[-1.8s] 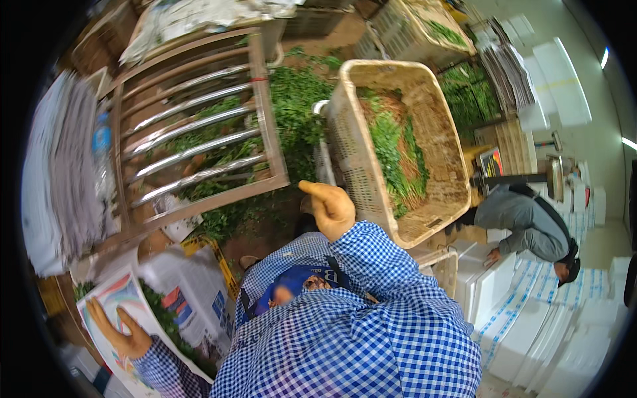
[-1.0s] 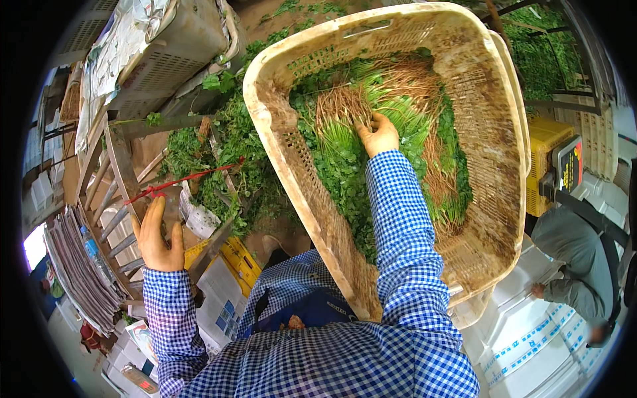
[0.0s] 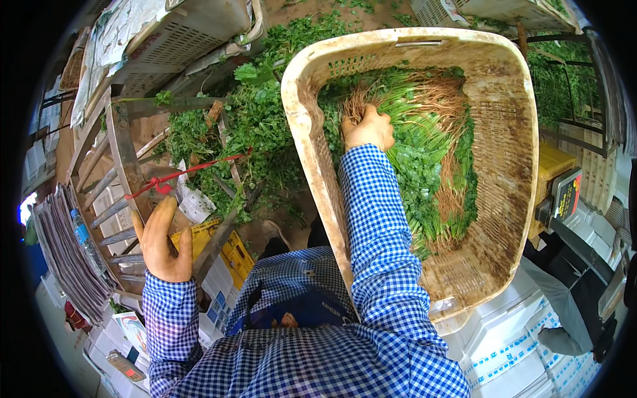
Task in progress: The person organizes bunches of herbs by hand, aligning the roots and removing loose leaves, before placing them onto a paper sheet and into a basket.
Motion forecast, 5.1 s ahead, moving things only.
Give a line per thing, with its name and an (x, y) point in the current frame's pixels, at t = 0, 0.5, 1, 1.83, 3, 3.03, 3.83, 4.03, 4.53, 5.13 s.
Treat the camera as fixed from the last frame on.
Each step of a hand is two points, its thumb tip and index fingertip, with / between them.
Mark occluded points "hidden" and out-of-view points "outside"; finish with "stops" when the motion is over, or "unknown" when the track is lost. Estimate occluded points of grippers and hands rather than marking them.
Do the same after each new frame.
bunch of cilantro with roots: (358, 134) (370, 140) (406, 199) hidden (99, 282) (98, 280) (100, 282) (97, 286) (98, 288) (102, 282)
left hand: (181, 231)/(172, 202) (182, 231)/(173, 203) (176, 229)/(169, 202) (225, 315)/(217, 308) (143, 273)/(135, 256) (144, 273)/(135, 257) (144, 278)/(137, 260) (147, 280)/(137, 259) (146, 277)/(136, 258) (151, 273)/(135, 258)
right hand: (347, 123)/(368, 112) (368, 133)/(382, 124) (449, 185)/(442, 172) unknown

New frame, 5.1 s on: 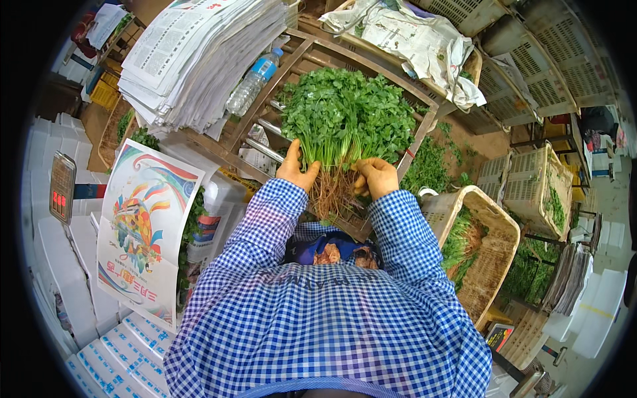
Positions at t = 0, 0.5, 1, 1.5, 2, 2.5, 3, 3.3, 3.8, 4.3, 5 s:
left hand: (317, 165)/(293, 142) (347, 161)/(352, 145) (324, 153)/(329, 143) (318, 148)/(321, 130) (328, 157)/(331, 135) (329, 159)/(333, 142) (337, 165)/(329, 145) (335, 162)/(328, 145) (336, 162)/(330, 147) (333, 157)/(334, 144) (337, 159)/(337, 139)
right hand: (359, 161)/(355, 167) (377, 158)/(371, 164) (345, 162)/(355, 155) (348, 165)/(352, 166) (345, 171)/(352, 168) (353, 164)/(352, 169) (367, 163)/(365, 165) (380, 168)/(380, 171) (515, 133)/(514, 133) (363, 135)/(362, 137) (358, 148)/(351, 157)

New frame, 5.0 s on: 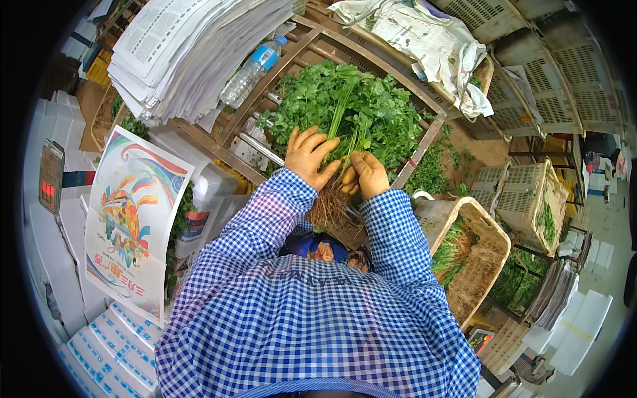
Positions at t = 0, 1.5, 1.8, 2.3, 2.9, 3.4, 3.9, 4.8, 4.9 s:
bunch of cilantro with roots: (346, 124) (352, 130) (352, 131) (348, 134) (332, 128) (338, 130) (342, 130) (339, 131) (335, 131)
left hand: (335, 162)/(337, 141) (334, 160)/(336, 143) (332, 160)/(334, 143) (298, 158)/(287, 131) (305, 141)/(288, 125) (307, 136)/(291, 120) (361, 190)/(360, 202) (295, 153)/(302, 154) (293, 151)/(301, 152)
right hand: (357, 152)/(349, 160) (356, 182)/(363, 185) (344, 195)/(351, 196) (369, 181)/(376, 182) (352, 160)/(360, 151) (373, 213)/(372, 211) (369, 210)/(366, 208) (364, 179)/(370, 154) (340, 159)/(344, 133)

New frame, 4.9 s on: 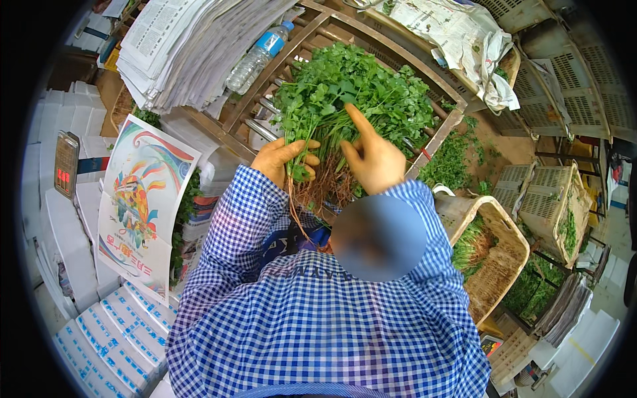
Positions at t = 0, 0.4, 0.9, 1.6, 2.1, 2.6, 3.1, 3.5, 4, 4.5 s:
bunch of cilantro with roots: (346, 117) (347, 114) (343, 116) (352, 114) (343, 114) (339, 108) (337, 112) (326, 106) (314, 112) (306, 114)
left hand: (298, 138)/(308, 139) (217, 126)/(244, 110) (305, 141)/(294, 123) (336, 146)/(299, 105) (317, 134)/(296, 116) (309, 130)/(302, 122) (290, 120)/(302, 129) (295, 123)/(306, 137) (290, 150)/(306, 149) (282, 153)/(301, 153)
right hand: (350, 147)/(355, 119) (353, 137)/(347, 123) (391, 157)/(396, 128) (367, 161)/(392, 138) (342, 173)/(360, 178) (333, 155)/(339, 157) (415, 215)/(412, 211) (318, 143)/(341, 131) (330, 148)/(332, 148) (298, 148)/(313, 137)

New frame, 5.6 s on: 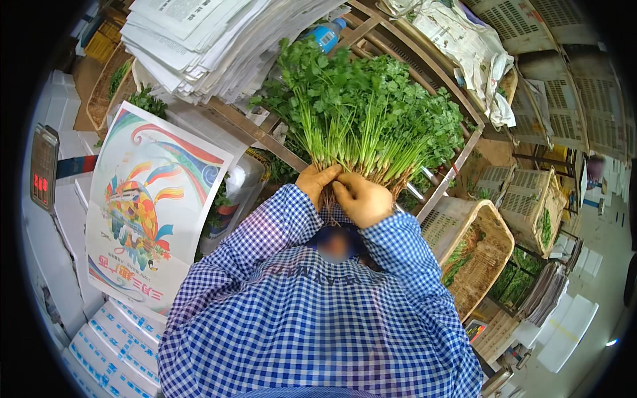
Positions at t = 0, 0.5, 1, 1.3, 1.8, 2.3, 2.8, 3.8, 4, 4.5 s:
bunch of cilantro with roots: (358, 121) (360, 123) (361, 122) (361, 123) (369, 119) (371, 119) (370, 119) (370, 110) (373, 113) (379, 116)
left hand: (337, 165)/(341, 163) (352, 167)/(350, 160) (344, 162)/(340, 159) (342, 164)/(332, 163) (363, 175)/(348, 154) (371, 173)/(363, 167) (363, 172)/(339, 165) (365, 158)/(359, 152) (374, 165)/(363, 156) (380, 166)/(368, 155)
right hand: (340, 183)/(346, 179) (344, 181)/(351, 170) (375, 162)/(381, 161) (468, 215)/(461, 203) (374, 185)/(383, 179) (361, 190)/(369, 186) (399, 170)/(406, 159) (395, 172)/(401, 161) (397, 170)/(399, 161) (391, 207)/(390, 203)

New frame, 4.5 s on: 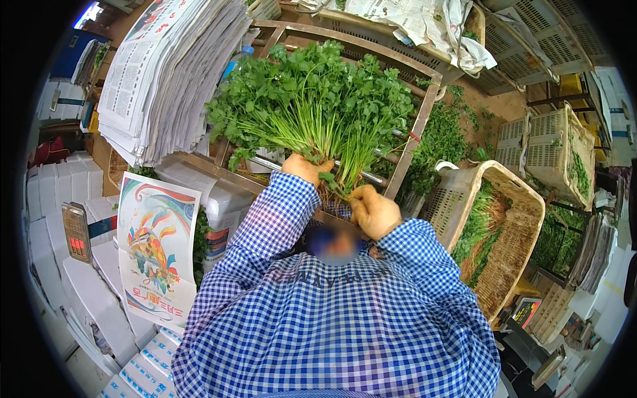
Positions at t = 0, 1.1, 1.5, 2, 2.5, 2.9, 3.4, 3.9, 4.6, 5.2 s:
bunch of cilantro with roots: (314, 114) (312, 122) (312, 121) (313, 123) (309, 120) (318, 125) (318, 125) (319, 127) (326, 128) (327, 127)
left hand: (333, 161)/(322, 155) (332, 169)/(331, 171) (330, 176)/(332, 176) (325, 184)/(332, 178) (315, 168)/(319, 170) (335, 184)/(331, 171) (332, 182)/(332, 175) (334, 177)/(334, 173) (339, 185)/(339, 183) (341, 185)/(344, 184)
right hand: (354, 200)/(356, 196) (347, 141)/(350, 137) (359, 151)/(360, 150) (368, 167)/(366, 168) (480, 142)/(486, 136) (341, 187)/(351, 185) (356, 171)/(362, 171) (368, 174)/(362, 179) (369, 183)/(361, 184) (368, 178)/(352, 180)

